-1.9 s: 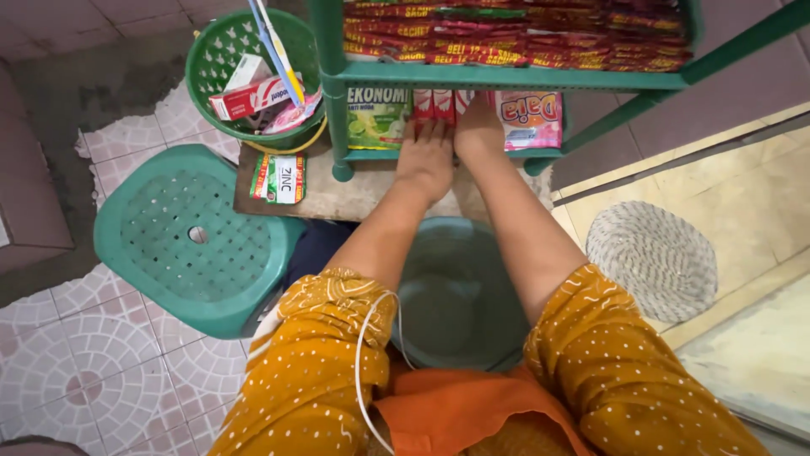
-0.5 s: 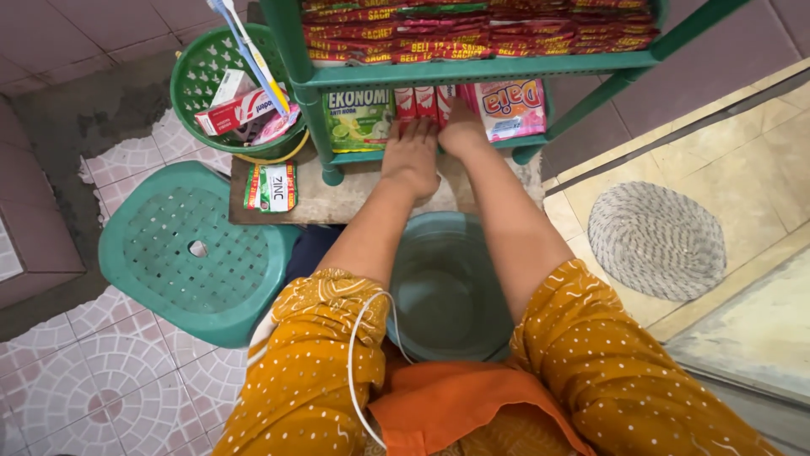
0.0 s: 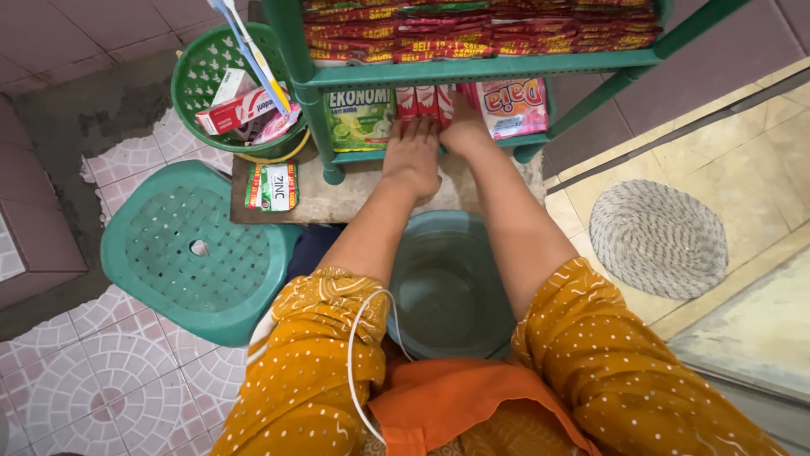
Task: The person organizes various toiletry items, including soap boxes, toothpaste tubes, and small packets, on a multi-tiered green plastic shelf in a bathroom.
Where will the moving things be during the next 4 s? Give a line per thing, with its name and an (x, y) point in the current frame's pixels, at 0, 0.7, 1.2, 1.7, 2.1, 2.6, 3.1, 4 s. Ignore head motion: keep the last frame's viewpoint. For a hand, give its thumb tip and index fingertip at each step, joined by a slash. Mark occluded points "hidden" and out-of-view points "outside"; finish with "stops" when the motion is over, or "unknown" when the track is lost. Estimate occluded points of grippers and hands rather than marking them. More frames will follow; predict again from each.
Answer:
red and white toothpaste box: (445, 101) (451, 102) (446, 95) (440, 93) (486, 88) stops
left hand: (430, 168)/(432, 120) (433, 171)/(433, 121) (433, 170)/(432, 120) (430, 167)/(431, 121) (430, 160)/(432, 120) (437, 163)/(455, 115) outside outside
right hand: (439, 130)/(453, 91) (444, 126)/(461, 94) (443, 109)/(461, 90) (444, 111)/(449, 104) (442, 124)/(443, 120) (483, 134)/(482, 94) outside outside

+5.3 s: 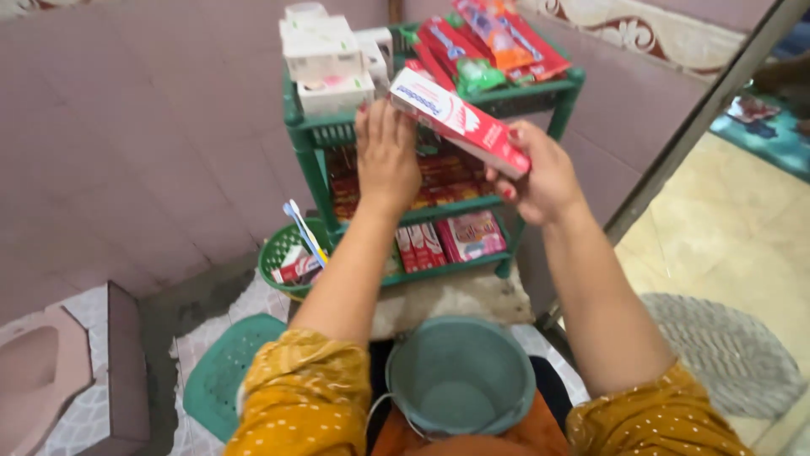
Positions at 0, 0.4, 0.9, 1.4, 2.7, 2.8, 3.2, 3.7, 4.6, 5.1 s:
red and white toothpaste box: (458, 123) (454, 257) (441, 289) (420, 281) hidden hidden (387, 261) stops
red and white toothpaste box: (419, 70) hidden hidden hidden hidden hidden (422, 102) (429, 133) (446, 219) (419, 284)
left hand: (406, 141)/(407, 102) (425, 263)/(418, 240) (436, 314)/(429, 293) (414, 321)/(407, 294) (422, 282)/(423, 252) (421, 240)/(421, 209) (412, 164)/(417, 119) (418, 169)/(418, 121) (435, 241)/(412, 205) (411, 311)/(394, 292)
right hand: (520, 131)/(501, 141) (496, 269)/(482, 272) (440, 330)/(445, 308) (416, 294)/(427, 284) (434, 260)/(423, 237) (442, 216)/(435, 195) (431, 112)/(436, 104) (432, 108)/(437, 100) (509, 245)/(485, 244) (448, 307)/(441, 307)

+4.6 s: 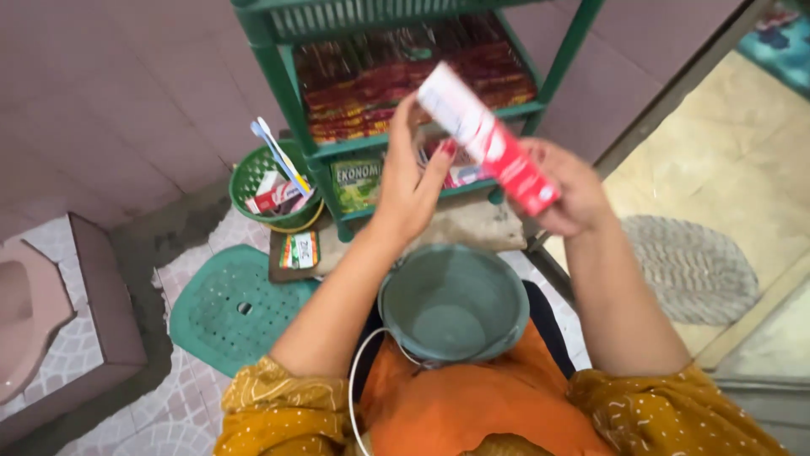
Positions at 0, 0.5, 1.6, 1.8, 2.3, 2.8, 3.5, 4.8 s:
teal plastic bucket: (453, 305) (453, 305) (446, 304) (444, 298) (370, 269) (261, 284) (165, 254) (165, 254)
red and white toothpaste box: (489, 139) (420, 199) (390, 174) (390, 174) (390, 174) (390, 174) hidden hidden
left hand: (446, 149)/(415, 97) (404, 219)/(384, 197) (409, 272)/(402, 238) (389, 274)/(398, 247) (311, 270)/(289, 245) (220, 325)/(197, 311) (242, 159)/(212, 120) outside
right hand: (541, 155)/(508, 151) (445, 214)/(437, 213) (463, 247)/(464, 221) (492, 276)/(500, 247) (434, 261)/(435, 213) (324, 274)/(307, 248) (352, 154)/(330, 137) (351, 68)/(363, 69)

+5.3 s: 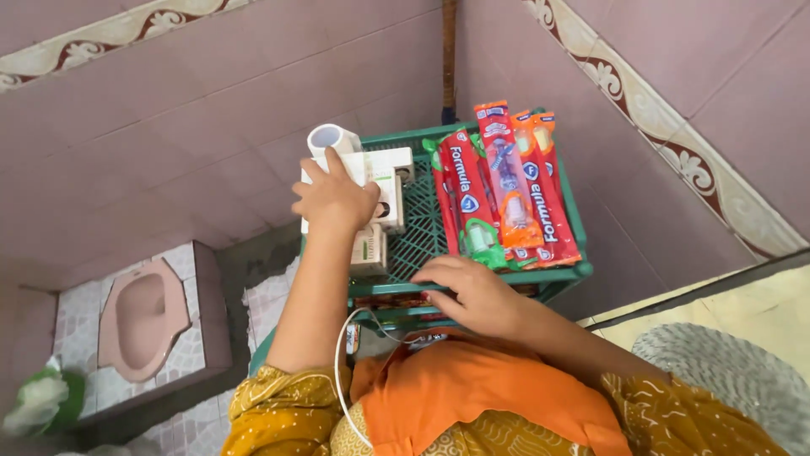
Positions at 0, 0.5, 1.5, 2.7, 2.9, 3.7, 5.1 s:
bunch of white Shinzui soap boxes: (357, 180) (322, 187) (494, 214) (447, 242) (450, 249) (465, 262) (467, 263)
white Shinzui soap box: (392, 161) (392, 161) (392, 161) (395, 240) (400, 241) (402, 254) (403, 258)
soap box with pink flower: (367, 248) (367, 248) (367, 248) (367, 248) (367, 248) (367, 248) (358, 275)
soap box with purple flower: (387, 203) (387, 203) (387, 203) (387, 203) (387, 203) (357, 225) (372, 234)
left hand: (374, 186)/(324, 148) (353, 192)/(313, 156) (484, 233)/(484, 188) (404, 211)/(406, 200) (406, 221)/(398, 187) (364, 260)/(374, 186) (353, 285)/(367, 251)
right hand: (429, 296)/(417, 282) (459, 276)/(447, 270) (530, 200)/(478, 173) (484, 236)/(435, 199) (483, 242)/(436, 208) (504, 254)/(446, 229) (504, 251)/(453, 216)

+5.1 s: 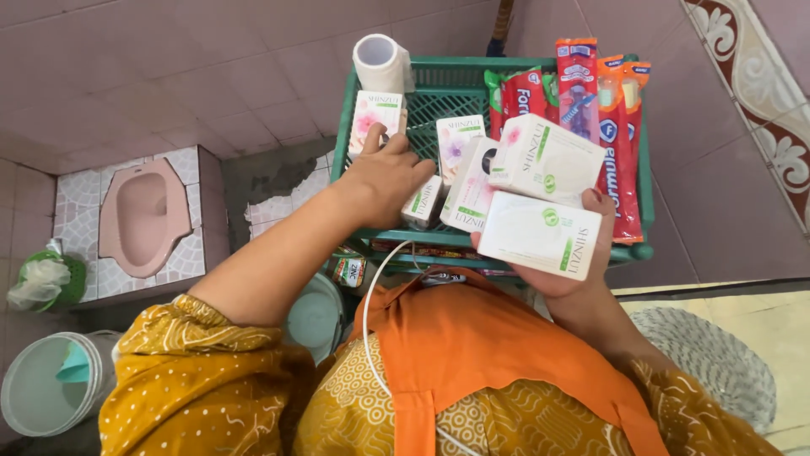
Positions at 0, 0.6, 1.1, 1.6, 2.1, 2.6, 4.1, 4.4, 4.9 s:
bunch of white Shinzui soap boxes: (542, 199) (559, 210) (550, 206) (533, 199) (527, 200) (524, 199) (590, 213) stops
white Shinzui soap box: (471, 185) (489, 189) (482, 186) (461, 186) (448, 189) (449, 193) (512, 178) (510, 177) (505, 176)
soap box with pink flower: (418, 198) (449, 77) (422, 100) stops
soap box with pink flower: (376, 122) (376, 122) (366, 136) (372, 144) (391, 179) (379, 187) (458, 203) (463, 205) (463, 166)
left hand: (398, 212)/(417, 176) (426, 111)/(441, 48) (360, 184)/(359, 100) (368, 189)/(373, 110) (397, 216)/(407, 139) (388, 226)/(400, 139) (413, 187)/(413, 180) (454, 217)/(445, 178) (443, 193)/(479, 150)
right hand: (597, 188)/(531, 146) (613, 206)/(544, 150) (608, 196)/(538, 152) (587, 192)/(517, 163) (579, 189)/(505, 160) (575, 189)/(511, 148) (651, 222)/(596, 156) (642, 224)/(590, 162) (645, 218)/(589, 157)

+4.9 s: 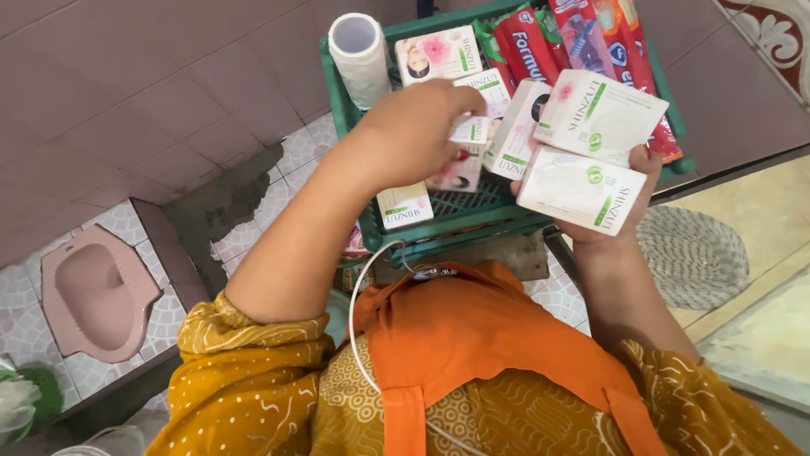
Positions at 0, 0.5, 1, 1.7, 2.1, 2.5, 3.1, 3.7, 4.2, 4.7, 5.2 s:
bunch of white Shinzui soap boxes: (591, 155) (588, 156) (589, 159) (589, 161) (596, 158) (596, 158) (629, 166) (628, 162) (635, 158) (623, 162) (607, 170)
white Shinzui soap box: (518, 129) (513, 131) (515, 131) (518, 133) (523, 130) (523, 130) (555, 135) (544, 136) (547, 136) (536, 145) (524, 153)
soap box with purple flower: (489, 96) (489, 96) (489, 96) (489, 96) (489, 96) (489, 96) (489, 96) (489, 96) (492, 136) (414, 126) (413, 127)
soap box with pink flower: (466, 132) (442, 144) (449, 132) (455, 172) (458, 179) (426, 191) stops
left hand: (445, 166)/(473, 115) (446, 179)/(433, 113) (444, 181)/(440, 81) (448, 212)/(452, 103) (455, 137)/(441, 143) (407, 221)/(434, 141) (382, 234)/(395, 153) (429, 197)/(410, 125) (444, 191)/(448, 97) (378, 161)/(316, 89) (383, 157)/(363, 130)
right hand: (651, 147)/(581, 102) (650, 147)/(577, 94) (648, 149)/(579, 94) (646, 153)/(583, 97) (658, 149)/(589, 94) (658, 151)/(595, 95) (694, 170)/(623, 115) (694, 156)/(616, 110) (701, 147)/(618, 102) (682, 149)/(596, 107) (666, 151)/(575, 111)

